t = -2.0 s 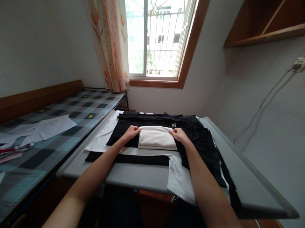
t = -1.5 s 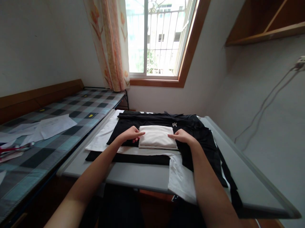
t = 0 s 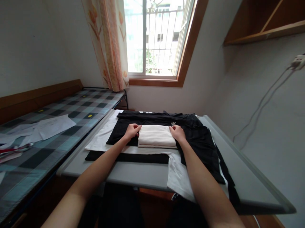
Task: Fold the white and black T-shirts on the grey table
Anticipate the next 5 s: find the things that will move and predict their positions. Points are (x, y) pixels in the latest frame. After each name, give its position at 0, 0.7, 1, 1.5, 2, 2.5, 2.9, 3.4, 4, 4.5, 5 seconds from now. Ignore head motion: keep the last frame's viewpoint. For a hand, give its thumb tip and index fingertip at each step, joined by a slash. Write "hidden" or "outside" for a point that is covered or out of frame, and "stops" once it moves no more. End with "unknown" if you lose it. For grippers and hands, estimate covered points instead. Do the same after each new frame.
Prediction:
left hand: (142, 126)/(140, 130) (145, 139)/(138, 142) (142, 143)/(135, 143) (144, 136)/(136, 138) (143, 123)/(145, 123) (153, 139)/(149, 128) (153, 138)/(153, 128) (153, 138)/(149, 128) (142, 124)/(143, 121) (143, 125)/(143, 121) (139, 125)/(142, 120)
right hand: (170, 127)/(170, 130) (168, 139)/(177, 141) (172, 141)/(179, 141) (168, 134)/(177, 139) (164, 122)/(162, 123) (157, 131)/(162, 125) (159, 128)/(163, 122) (156, 131)/(160, 126) (165, 129)/(164, 127) stops

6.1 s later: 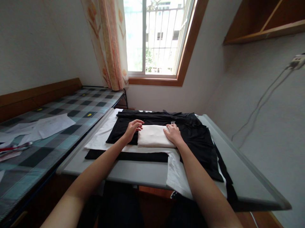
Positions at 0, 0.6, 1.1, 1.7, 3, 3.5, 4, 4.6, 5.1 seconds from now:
folded white T-shirt: (156, 136) (156, 136) (156, 136) (156, 135) (157, 135) (155, 132) (154, 131) (155, 128) (185, 126)
left hand: (141, 124)/(143, 124) (148, 135)/(146, 126) (145, 132)/(140, 125) (144, 132)/(140, 125) (145, 130)/(146, 127) (142, 128)/(142, 120) (143, 133)/(145, 124) (144, 131)/(145, 125) (167, 123)/(167, 118)
right hand: (165, 129)/(166, 126) (167, 129)/(171, 128) (167, 129)/(171, 129) (167, 128)/(170, 127) (166, 129)/(166, 131) (166, 130)/(165, 129) (164, 131)/(166, 131) (168, 128)/(168, 125) (199, 128)/(199, 125)

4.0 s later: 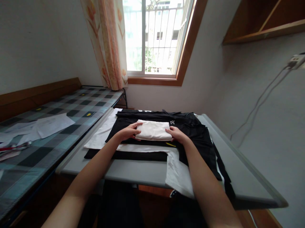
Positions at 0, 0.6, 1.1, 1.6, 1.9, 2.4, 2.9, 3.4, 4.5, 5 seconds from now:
folded white T-shirt: (153, 130) (155, 127) (185, 125) (186, 127) (186, 128) (186, 128) (186, 128) (182, 128) (218, 127) (223, 102)
left hand: (142, 133)/(144, 124) (144, 130)/(145, 125) (166, 123)/(167, 117) (138, 121)/(134, 118) (122, 121)/(115, 119) (118, 121)/(112, 122) (122, 121)/(113, 118) (117, 121)/(108, 117) (136, 124)/(132, 121) (136, 124)/(133, 122)
right hand: (164, 130)/(165, 131) (167, 128)/(167, 124) (198, 128)/(198, 125) (200, 131)/(200, 129) (200, 131)/(200, 129) (200, 131)/(200, 129) (200, 131)/(199, 129) (195, 131)/(195, 128) (224, 115)/(224, 111) (232, 93)/(234, 91)

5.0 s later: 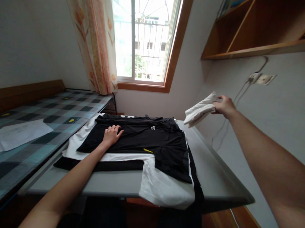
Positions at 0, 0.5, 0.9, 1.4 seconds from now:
folded white T-shirt: (201, 110) (196, 120) (193, 127) (193, 127)
left hand: (123, 131)/(120, 128) (122, 132)/(120, 130) (122, 132)/(120, 131) (128, 139)/(129, 140)

